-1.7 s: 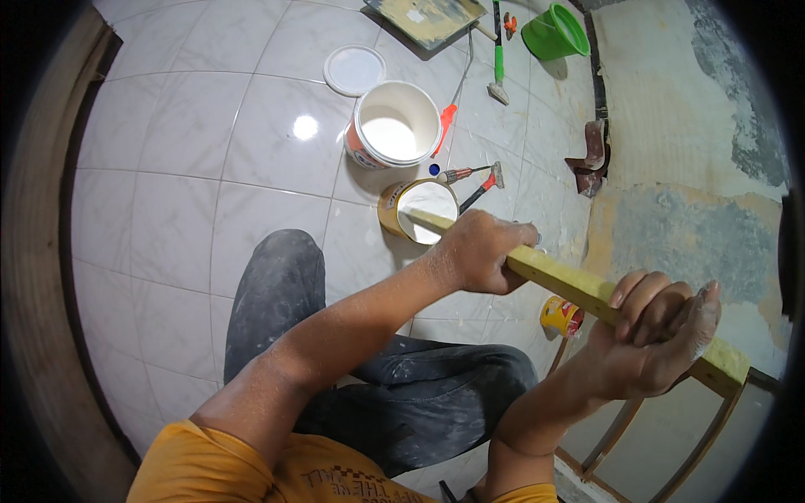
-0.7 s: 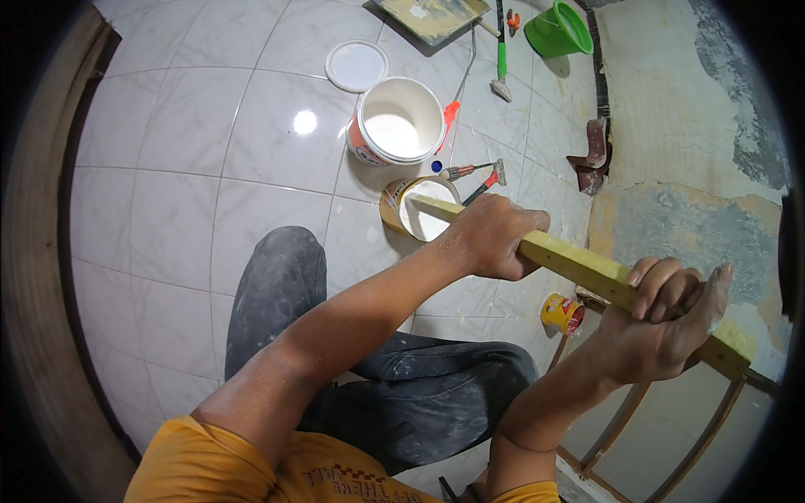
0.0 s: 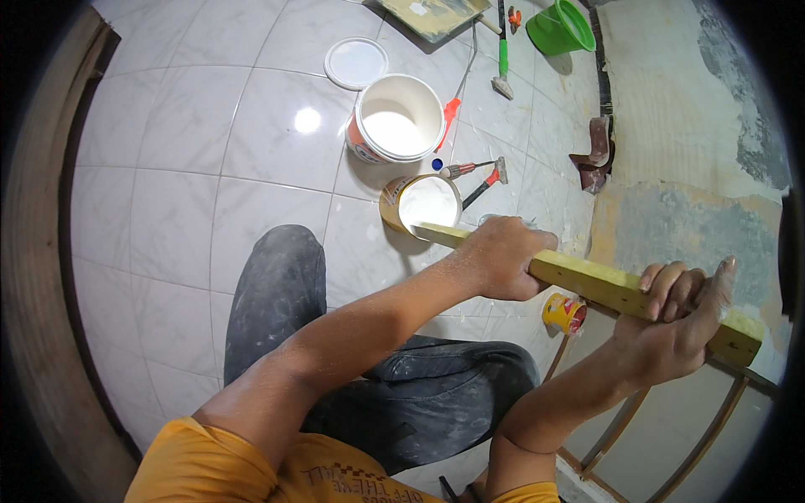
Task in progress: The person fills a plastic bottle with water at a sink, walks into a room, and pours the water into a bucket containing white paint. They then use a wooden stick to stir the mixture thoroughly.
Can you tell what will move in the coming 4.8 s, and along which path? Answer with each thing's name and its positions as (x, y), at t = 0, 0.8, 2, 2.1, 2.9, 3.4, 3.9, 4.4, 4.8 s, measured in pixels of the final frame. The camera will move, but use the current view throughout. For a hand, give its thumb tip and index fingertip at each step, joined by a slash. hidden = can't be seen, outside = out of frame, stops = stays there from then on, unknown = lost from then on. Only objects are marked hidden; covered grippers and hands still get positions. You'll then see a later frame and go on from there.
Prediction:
long yellowish wooden stick: (574, 275) (587, 263) (579, 273) (577, 271) (581, 261) (571, 264) (581, 268) (570, 253) (576, 269)
left hand: (539, 278)/(538, 259) (558, 266)/(551, 250) (549, 277)/(545, 258) (546, 276)/(543, 257) (560, 263)/(552, 247) (543, 267)/(536, 242) (556, 269)/(548, 250) (555, 239)/(536, 233) (553, 271)/(544, 247)
right hand: (723, 270)/(693, 289) (724, 276)/(716, 245) (730, 282)/(712, 264) (731, 283)/(709, 273) (722, 276)/(695, 261) (733, 293)/(693, 326) (717, 260)/(684, 284) (725, 305)/(727, 247) (732, 295)/(717, 261)

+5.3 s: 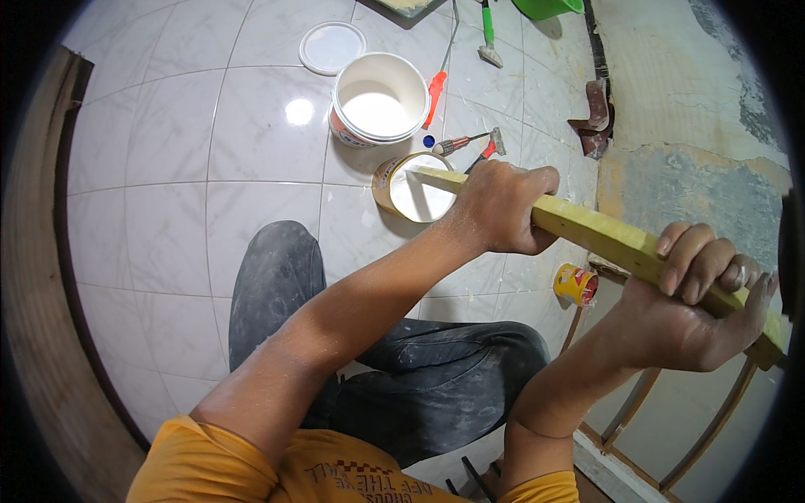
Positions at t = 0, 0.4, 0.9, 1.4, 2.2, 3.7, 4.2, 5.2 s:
long yellowish wooden stick: (577, 225) (582, 244) (572, 233) (567, 238) (564, 243) (557, 247) (573, 250) (572, 254)
left hand: (551, 224)/(539, 201) (557, 247)/(545, 221) (561, 210)/(538, 206) (545, 241)/(530, 212) (540, 250)/(529, 220) (539, 252)/(525, 224) (551, 256)/(542, 228) (546, 262)/(535, 234)
right hand: (760, 276)/(725, 281) (756, 285)/(734, 249) (750, 305)/(714, 290) (760, 294)/(720, 298) (756, 280)/(723, 269) (746, 314)/(741, 244) (742, 276)/(730, 214) (734, 302)/(753, 237)

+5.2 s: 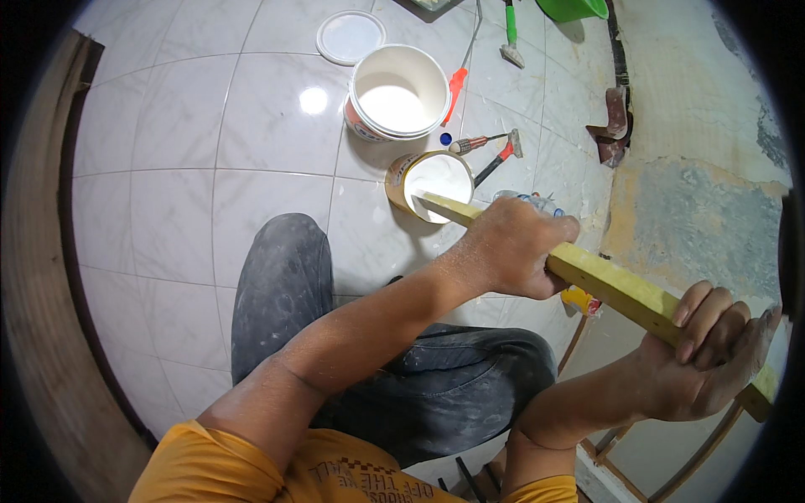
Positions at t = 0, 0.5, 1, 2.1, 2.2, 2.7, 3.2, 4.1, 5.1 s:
long yellowish wooden stick: (591, 274) (603, 263) (594, 252) (593, 246) (597, 251) (584, 258) (600, 262) (589, 265) (636, 306)
left hand: (561, 276)/(553, 246) (583, 265)/(572, 240) (568, 257)/(561, 227) (571, 250)/(565, 222) (576, 256)/(568, 229) (556, 261)/(548, 231) (578, 270)/(570, 242) (625, 313)/(640, 289) (696, 397)/(710, 385)
right hand: (745, 342)/(771, 279) (738, 315)/(762, 263) (744, 309)/(750, 275) (747, 309)/(710, 326) (740, 289)/(703, 319) (752, 321)/(719, 346) (744, 296)/(714, 324) (747, 407)/(748, 415) unknown

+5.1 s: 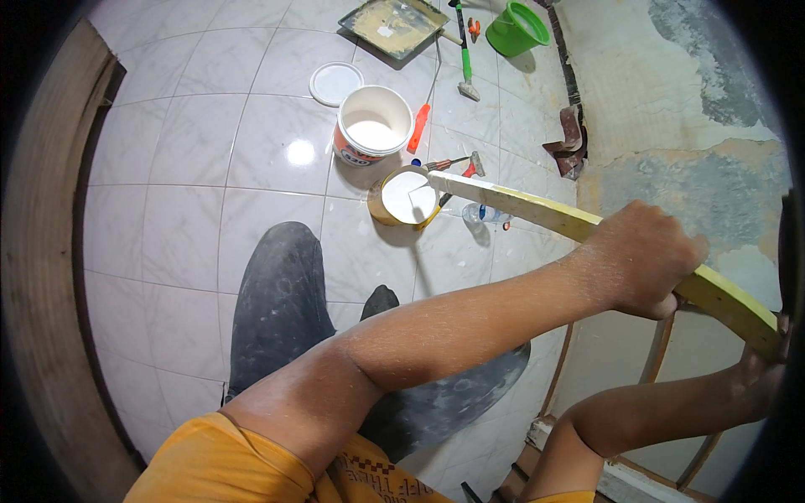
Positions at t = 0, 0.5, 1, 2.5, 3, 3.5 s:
long yellowish wooden stick: (566, 220) (552, 217) (536, 195) (550, 215) hidden hidden
left hand: (662, 284)/(668, 263) (637, 268)/(642, 244) (513, 202)/(512, 189) (459, 250)/(450, 199) (239, 249)/(227, 226) (227, 265)/(215, 249)

